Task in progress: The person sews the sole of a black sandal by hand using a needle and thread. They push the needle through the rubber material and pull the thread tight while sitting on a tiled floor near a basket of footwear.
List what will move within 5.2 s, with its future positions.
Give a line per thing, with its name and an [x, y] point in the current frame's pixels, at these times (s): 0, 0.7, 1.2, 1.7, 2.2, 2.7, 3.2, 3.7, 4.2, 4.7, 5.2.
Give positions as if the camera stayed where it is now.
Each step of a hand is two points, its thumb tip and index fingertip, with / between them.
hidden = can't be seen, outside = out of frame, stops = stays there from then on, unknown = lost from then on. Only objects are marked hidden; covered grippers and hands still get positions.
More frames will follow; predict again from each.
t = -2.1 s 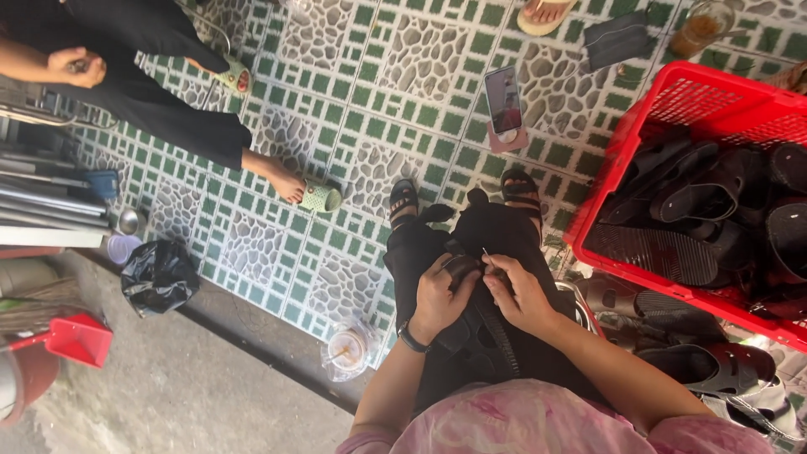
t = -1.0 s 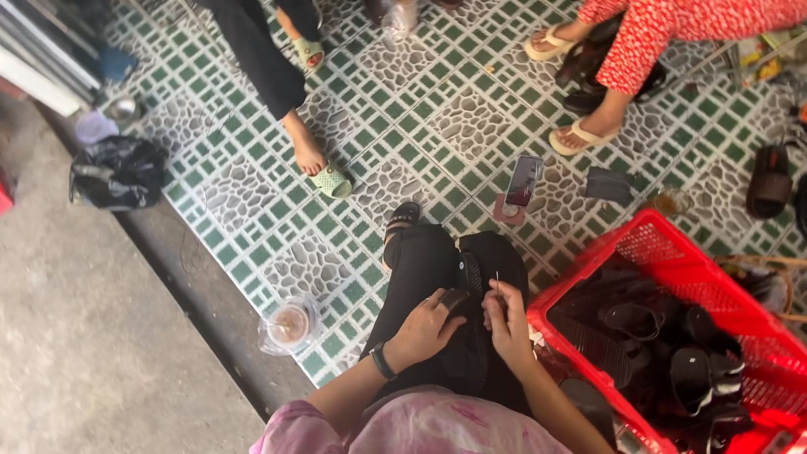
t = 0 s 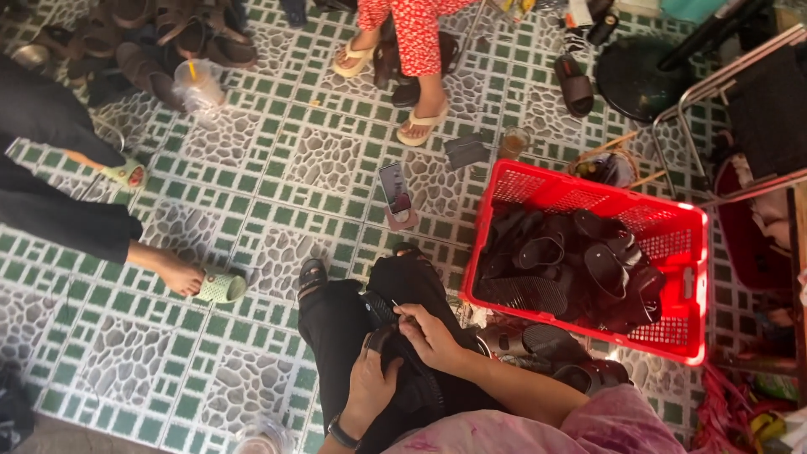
black rubber sandal: [401, 353] [388, 338] [388, 329] [400, 339] [387, 334] [395, 356] [395, 368] [398, 364] [397, 365] [404, 369] [403, 374]
sewing awl needle with thread: [400, 310] [394, 307] [395, 312] [402, 309] [396, 304] [399, 310] [401, 316] [402, 316] [421, 326] [435, 378] [438, 346]
left hand: [398, 358]/[389, 328] [395, 363]/[394, 333] [404, 366]/[398, 333] [410, 371]/[409, 347] [396, 362]/[382, 320] [397, 372]/[382, 330] [395, 373]/[381, 333] [395, 371]/[380, 330] [394, 374]/[378, 335] [399, 380]/[388, 338] [401, 383]/[387, 339]
right hand: [404, 326]/[396, 310] [397, 320]/[390, 305] [398, 320]/[392, 304] [401, 315]/[396, 303] [398, 318]/[392, 304] [401, 325]/[396, 309] [404, 331]/[398, 315] [403, 333]/[398, 317] [419, 347]/[413, 331] [424, 405]/[427, 372] [434, 368]/[430, 346]

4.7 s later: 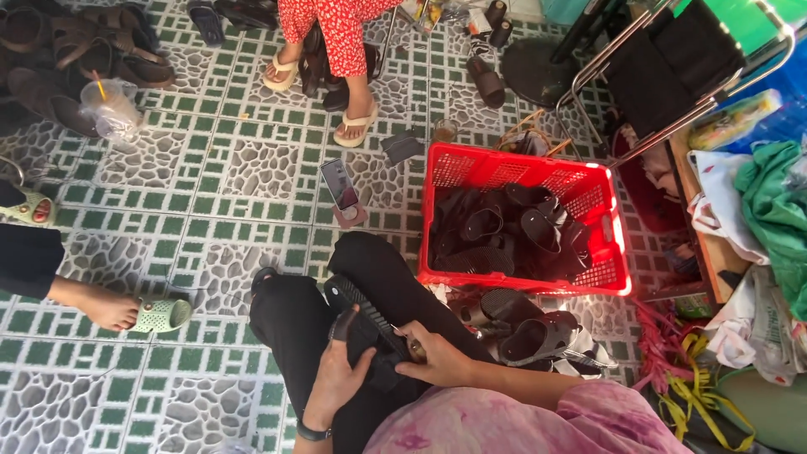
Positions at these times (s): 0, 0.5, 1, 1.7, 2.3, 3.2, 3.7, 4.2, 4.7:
black rubber sandal: [375, 334] [375, 338] [374, 338] [370, 341] [359, 349] [376, 343] [373, 338] [370, 321] [372, 330]
sewing awl needle with thread: [406, 338] [405, 302] [386, 296] [384, 294] [391, 285] [403, 269] [428, 284] [411, 308] [390, 320]
left hand: [372, 345]/[354, 305] [374, 348]/[354, 306] [373, 352]/[352, 305] [369, 352]/[352, 304] [349, 367]/[336, 318] [381, 350]/[365, 304] [376, 343]/[353, 302] [373, 333]/[354, 290] [365, 330]/[348, 296]
right hand: [400, 366]/[398, 334] [404, 324]/[397, 304] [381, 314]/[376, 295] [379, 309]/[375, 292] [368, 312]/[362, 295] [409, 286]/[396, 276] [433, 287]/[419, 279] [425, 307]/[412, 302] [407, 305]/[387, 313]

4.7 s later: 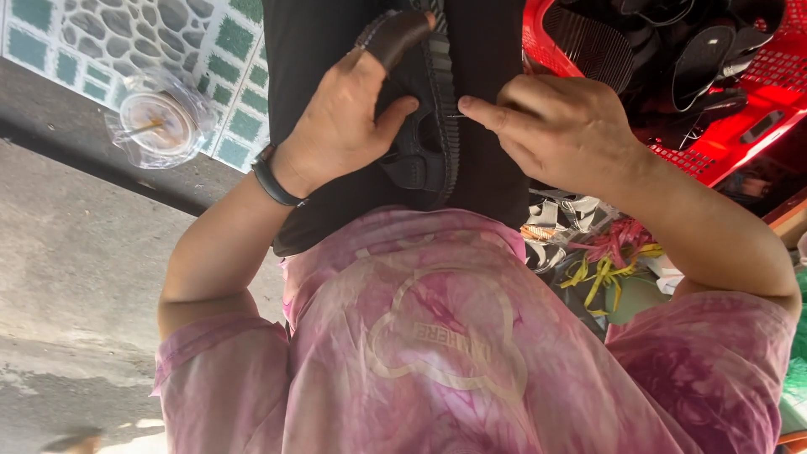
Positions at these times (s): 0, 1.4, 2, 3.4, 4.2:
black rubber sandal: [422, 113] [435, 79] [428, 75] [401, 88] [402, 110]
sewing awl needle with thread: [460, 116] [463, 113] [448, 112] [463, 148] hidden
left hand: [409, 98]/[421, 25] [429, 136]/[413, 155] [408, 126]/[398, 116] [420, 189]/[427, 139] [154, 87]/[119, 38]
right hand: [501, 111]/[464, 103] [472, 124]/[484, 109] [460, 120]/[450, 100] [460, 148]/[447, 156] outside

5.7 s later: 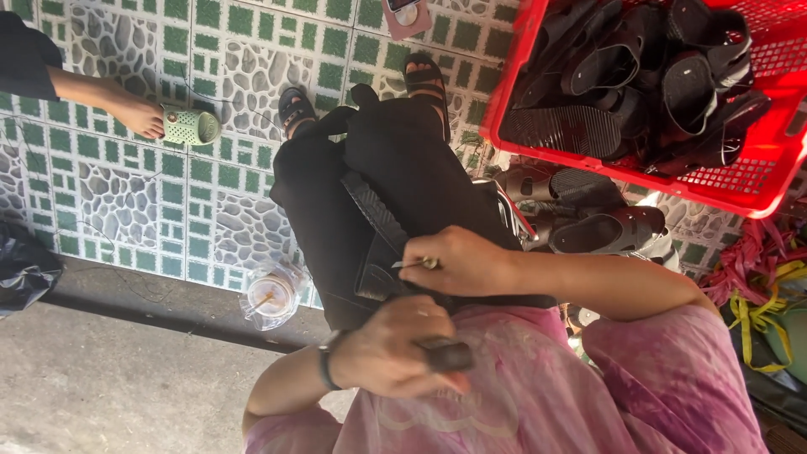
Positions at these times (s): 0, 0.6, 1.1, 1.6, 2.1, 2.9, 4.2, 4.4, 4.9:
black rubber sandal: [382, 246] [391, 245] [399, 239] [396, 244] [393, 245] [403, 239] [404, 225] [404, 239] [402, 244]
sewing awl needle with thread: [419, 264] [416, 304] [428, 300] [426, 295] [441, 299] [465, 237] [440, 229] hidden hidden
left hand: [456, 376]/[441, 366] [395, 296]/[366, 232] [398, 298]/[374, 228] [354, 278]/[351, 256] [207, 302]/[181, 312] [416, 265]/[365, 225] [422, 255]/[388, 226] [414, 270]/[367, 219] [365, 255]/[371, 243]
right hand: [407, 274]/[415, 273] [435, 278]/[437, 287] [447, 281]/[428, 275] [430, 290]/[420, 281] [441, 300]/[416, 286] [462, 253]/[447, 233] [450, 237]/[424, 234] [427, 246]/[420, 243] [435, 242]/[426, 238]

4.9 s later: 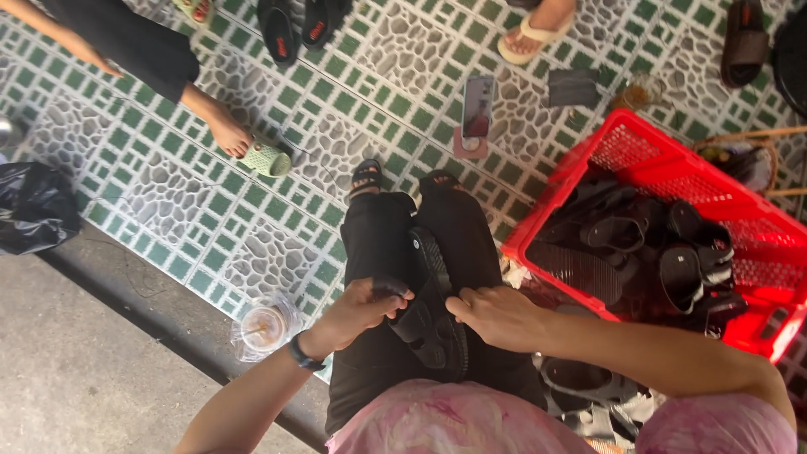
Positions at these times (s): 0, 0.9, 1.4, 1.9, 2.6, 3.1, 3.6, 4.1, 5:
black rubber sandal: [432, 306] [436, 305] [441, 283] [445, 289] [437, 294] [433, 298] [434, 293] [431, 298] [436, 292]
sewing awl needle with thread: hidden hidden [500, 312] [501, 303] [443, 335] [467, 301] [463, 313] [459, 325] hidden
left hand: [403, 303]/[410, 295] [396, 311]/[394, 317] [408, 290]/[409, 258] [453, 300]/[433, 261] [391, 304]/[400, 279] [402, 304]/[393, 307] [308, 285]/[302, 255] [382, 248]/[399, 273] [450, 327]/[436, 290]
right hand: [461, 314]/[454, 308] [574, 304]/[513, 281] [488, 326]/[483, 321] [496, 316]/[494, 317] [456, 330]/[442, 328] [458, 311]/[459, 315] unknown

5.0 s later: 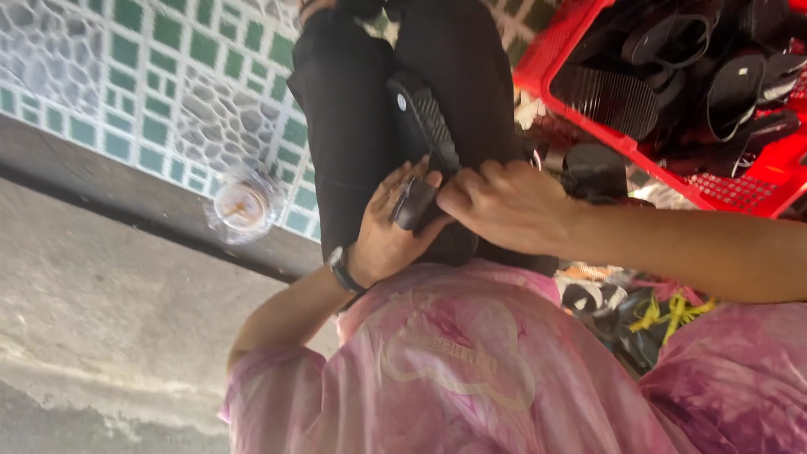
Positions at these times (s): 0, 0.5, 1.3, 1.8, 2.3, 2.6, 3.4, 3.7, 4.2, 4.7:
black rubber sandal: [431, 164] [428, 181] [432, 176] [429, 174] [429, 174] [433, 173] [438, 166] [418, 178] stops
sewing awl needle with thread: hidden hidden hidden [526, 179] [516, 191] [465, 215] [465, 180] hidden hidden hidden
left hand: [452, 211]/[432, 169] [394, 189]/[404, 176] [385, 160]/[383, 175] [334, 173]/[338, 169] [374, 188]/[349, 190] [378, 194]/[394, 220] [452, 202]/[428, 165] [445, 208]/[418, 158] [384, 188]/[396, 180] [398, 188]/[401, 194]
right hand: [476, 198]/[456, 188] [478, 195]/[457, 188] [534, 247]/[493, 234] [516, 179]/[512, 176] [493, 192]/[485, 147] [476, 180]/[431, 165] [519, 177]/[467, 172] [458, 185]/[469, 190] [471, 185]/[471, 186] [492, 188]/[472, 180]

